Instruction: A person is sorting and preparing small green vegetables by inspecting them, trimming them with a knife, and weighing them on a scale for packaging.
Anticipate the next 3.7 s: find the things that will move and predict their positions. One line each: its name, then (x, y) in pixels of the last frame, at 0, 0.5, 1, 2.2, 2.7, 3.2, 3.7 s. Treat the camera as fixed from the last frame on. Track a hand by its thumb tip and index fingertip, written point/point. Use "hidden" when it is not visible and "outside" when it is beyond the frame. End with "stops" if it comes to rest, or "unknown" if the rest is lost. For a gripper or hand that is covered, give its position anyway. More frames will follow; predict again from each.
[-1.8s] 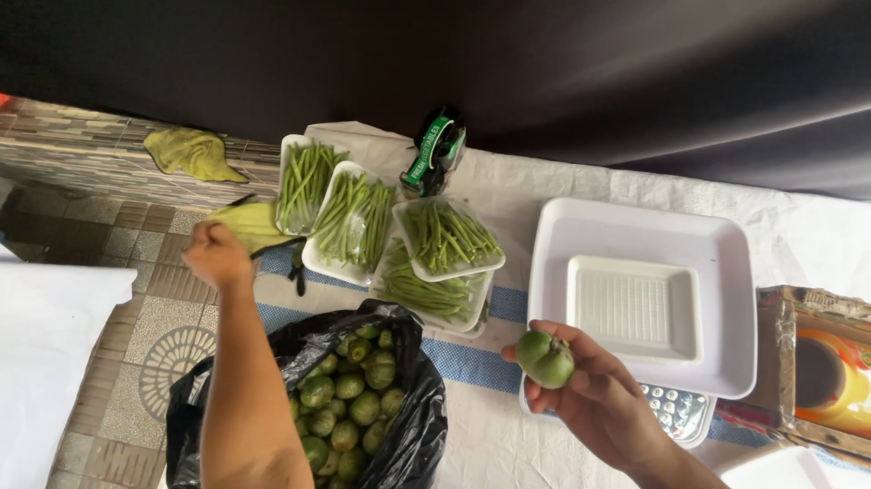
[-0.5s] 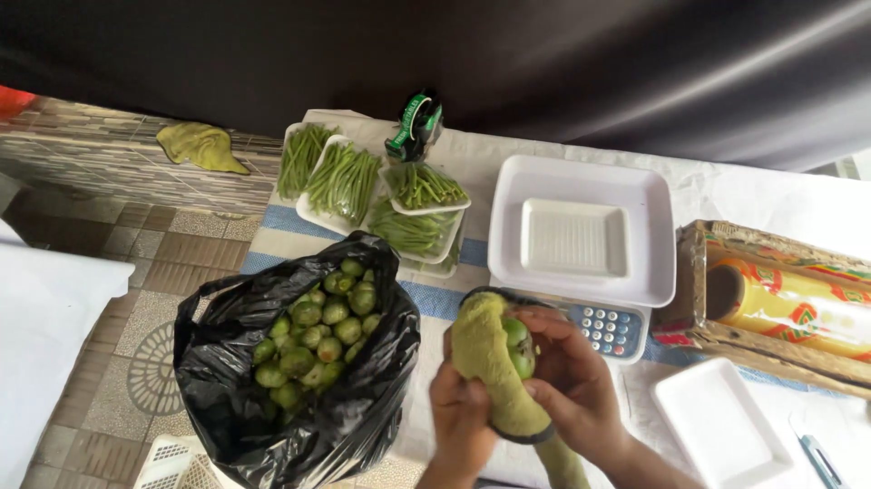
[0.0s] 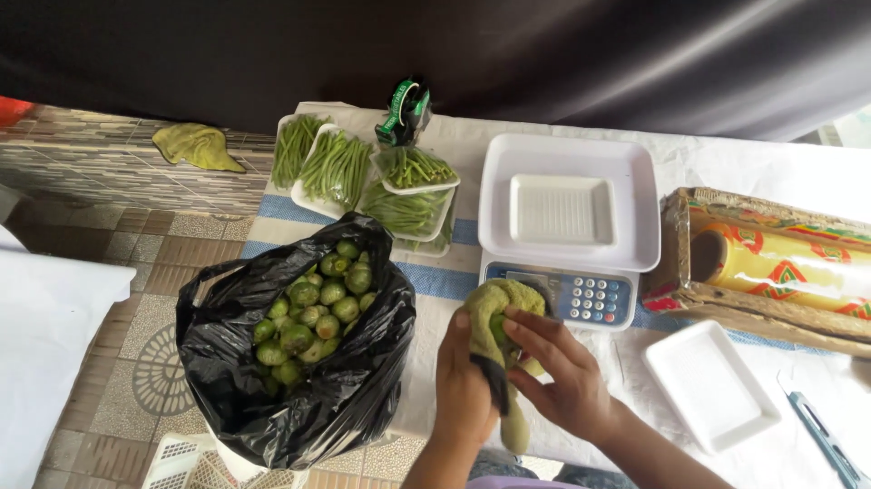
small pale green round eggplant: (501, 330) (526, 345) (544, 332) (591, 344) (540, 339) (541, 343) (551, 362)
yellow-green and gray cloth: (497, 340) (508, 362) (512, 374) (508, 379) (554, 393) (556, 374) (553, 346)
left hand: (460, 316)/(490, 298) (504, 332)/(492, 349) (543, 371)/(506, 388) (566, 385)/(567, 371) (546, 354)/(539, 311) (550, 366)/(539, 325) (570, 385)/(546, 345)
right hand: (506, 367)/(510, 326) (528, 379)/(530, 330) (568, 346)/(533, 320) (593, 379)/(603, 315) (573, 361)/(585, 308) (587, 365)/(578, 359) (570, 336)/(558, 327)

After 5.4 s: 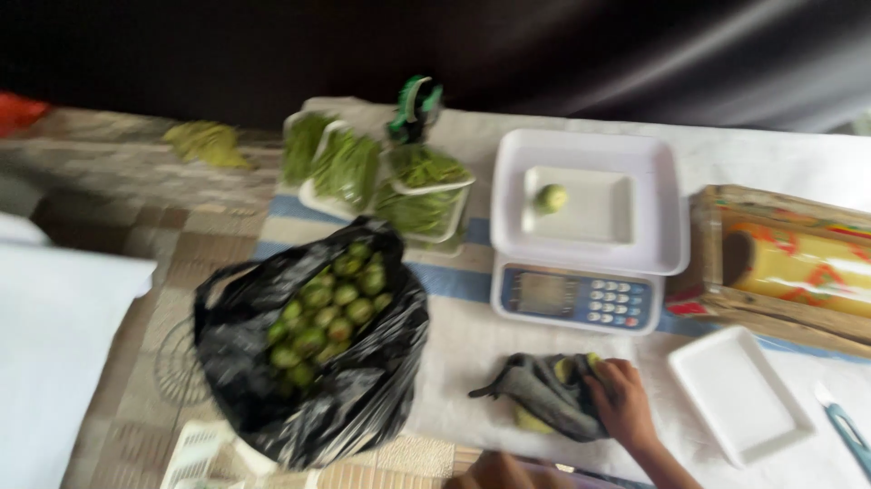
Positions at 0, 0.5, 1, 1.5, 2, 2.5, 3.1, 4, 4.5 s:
green round eggplant: hidden hidden hidden hidden (254, 333) (354, 397) (429, 385) (674, 401) (785, 426)
yellow-green and gray cloth: (547, 394) (559, 396) (559, 396) (559, 396) (559, 396) (559, 396) (564, 397) (582, 390) (566, 383)
right hand: (589, 379)/(593, 364) (596, 380)/(602, 362) (596, 380)/(605, 362) (605, 365)/(608, 350) (601, 374)/(602, 351) (605, 375)/(602, 351) (614, 395)/(614, 378) (671, 363)/(675, 370) (815, 429)/(819, 403)

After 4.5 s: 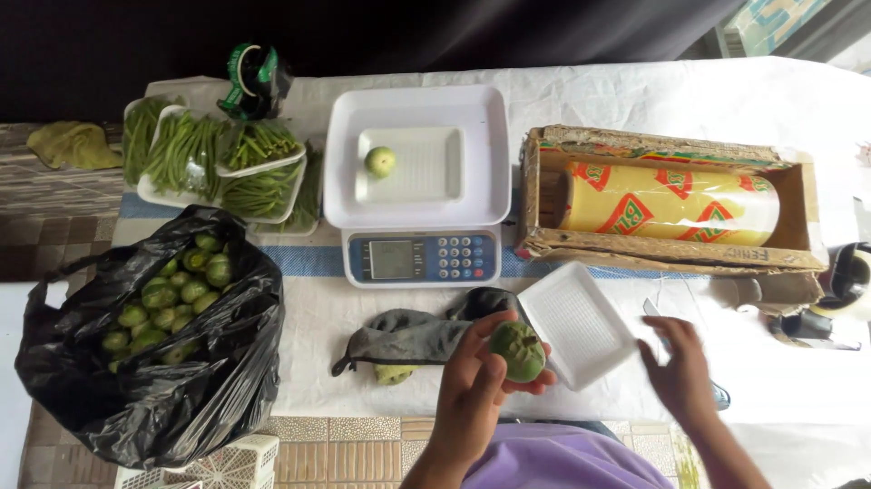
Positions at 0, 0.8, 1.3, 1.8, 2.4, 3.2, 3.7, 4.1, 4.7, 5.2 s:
green round eggplant: (516, 352) (595, 348) (591, 351) (593, 348) (599, 349) (595, 363) (590, 363) (600, 371) (583, 373) (610, 368)
blue utility knife: (713, 388) (708, 400) (655, 398) (660, 390) (651, 390) (650, 397) (654, 402) (645, 404) (651, 420) (670, 407)
left hand: (497, 361)/(514, 319) (596, 343)/(596, 318) (591, 349)/(596, 321) (594, 351)/(603, 320) (602, 363)/(616, 329) (595, 363)/(612, 340) (584, 336)/(615, 346) (597, 354)/(624, 353) (578, 337)/(609, 354) (611, 369)/(627, 328)
right hand: (636, 345)/(639, 322) (694, 400)/(691, 337) (645, 409)/(625, 335) (657, 404)/(625, 335) (645, 400)/(618, 342) (645, 408)/(619, 356) (647, 419)/(614, 352) (633, 419)/(614, 363) (648, 437)/(608, 363) (671, 424)/(628, 343)

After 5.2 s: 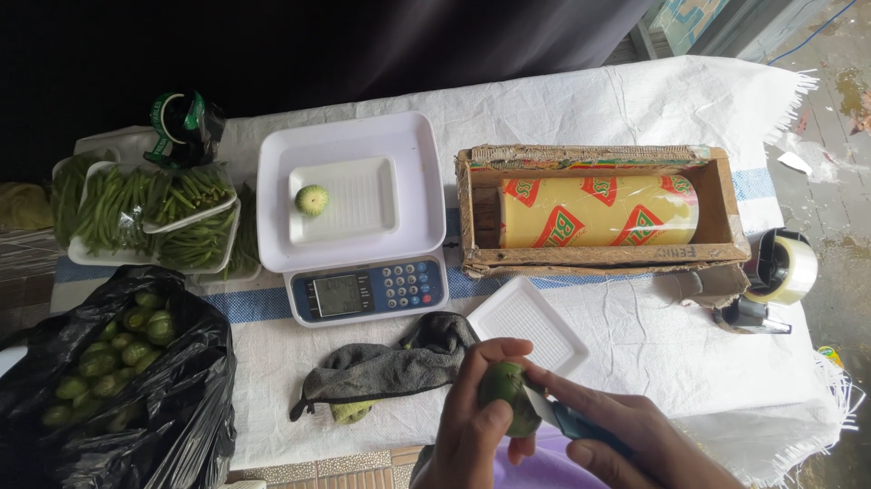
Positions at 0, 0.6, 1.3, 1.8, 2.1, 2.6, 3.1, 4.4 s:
green round eggplant: (510, 399) (510, 397) (518, 389) (527, 391) (523, 392) (529, 400) (528, 403) (520, 390)
left hand: (504, 404)/(531, 354) (515, 420)/(523, 363) (525, 423)/(528, 344) (557, 441)/(520, 340) (553, 440)/(522, 352) (563, 419)/(524, 386) (558, 428)/(531, 426) (501, 411)/(516, 347)
right hand: (571, 450)/(536, 367) (559, 436)/(538, 368) (571, 439)/(552, 372) (577, 442)/(563, 381) (575, 449)/(564, 378) (575, 440)/(568, 383) (580, 447)/(566, 384) (574, 454)/(548, 380)

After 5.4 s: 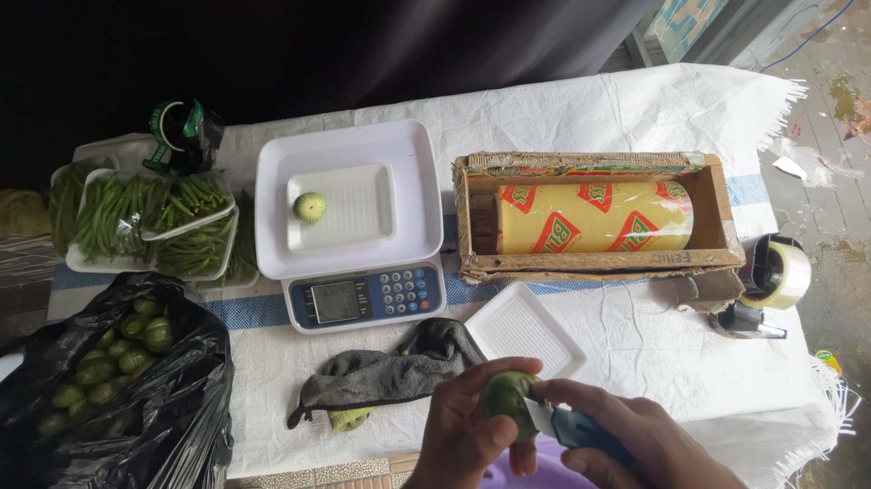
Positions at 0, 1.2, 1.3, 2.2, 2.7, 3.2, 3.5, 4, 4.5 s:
green round eggplant: (512, 403) (522, 433) (531, 448) (467, 354) (404, 308) (343, 188) stops
blue utility knife: (581, 433) (585, 445) (586, 434) (611, 345) (600, 340) (606, 340) (606, 340) (603, 343) (580, 384)
left hand: (511, 429)/(542, 369) (521, 396)/(550, 438) (537, 403)/(559, 449) (490, 389)/(459, 321) (413, 325)/(380, 281) (346, 202)/(323, 177) (348, 204)/(326, 184) (351, 215)/(322, 183) (279, 335)/(269, 323)
right hand: (565, 457)/(545, 384) (569, 467)/(540, 402) (570, 458)/(545, 398) (603, 346)/(612, 317) (596, 347)/(603, 316) (602, 345)/(613, 315) (602, 346)/(613, 316) (601, 346)/(620, 314) (516, 341)/(512, 314)

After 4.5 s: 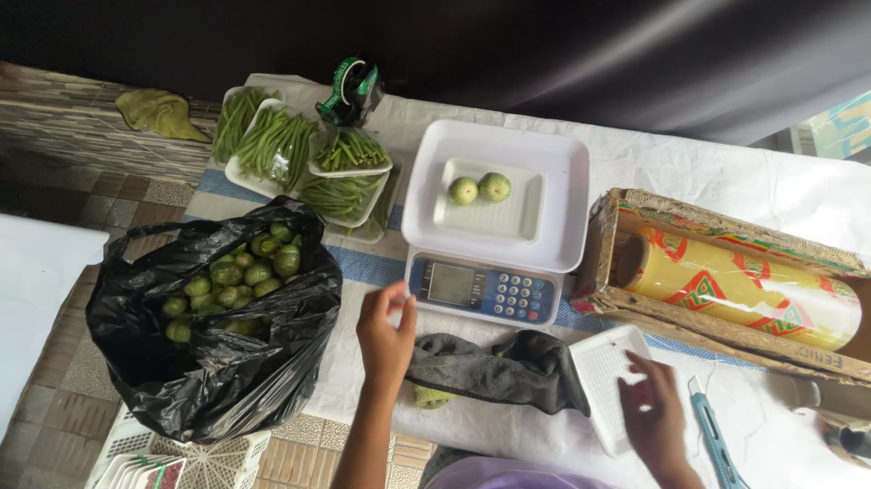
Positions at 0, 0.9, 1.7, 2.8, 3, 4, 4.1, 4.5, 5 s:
green round eggplant with stem: hidden hidden (123, 361) (447, 392) (480, 392) (519, 378) (521, 369) (508, 350) (532, 378)
yellow-green and gray cloth: (490, 374) (411, 399) (398, 409) outside (453, 433) (504, 427) (513, 418) (542, 395) (561, 409)
left hand: (410, 300)/(405, 286) (167, 334)/(157, 318) (79, 379)/(139, 344) (457, 415)/(446, 384) (494, 419)/(487, 399) (520, 408)/(512, 379) (516, 401)/(513, 373) (512, 368)/(505, 336) (538, 410)/(532, 356)
right hand: (622, 384)/(627, 357) (466, 389)/(457, 369) (461, 394)/(453, 374) (483, 425)/(496, 416) (512, 355)/(505, 341) (530, 324)/(524, 320) (542, 325)/(537, 320) (541, 373)/(553, 341) (560, 336)/(558, 330)

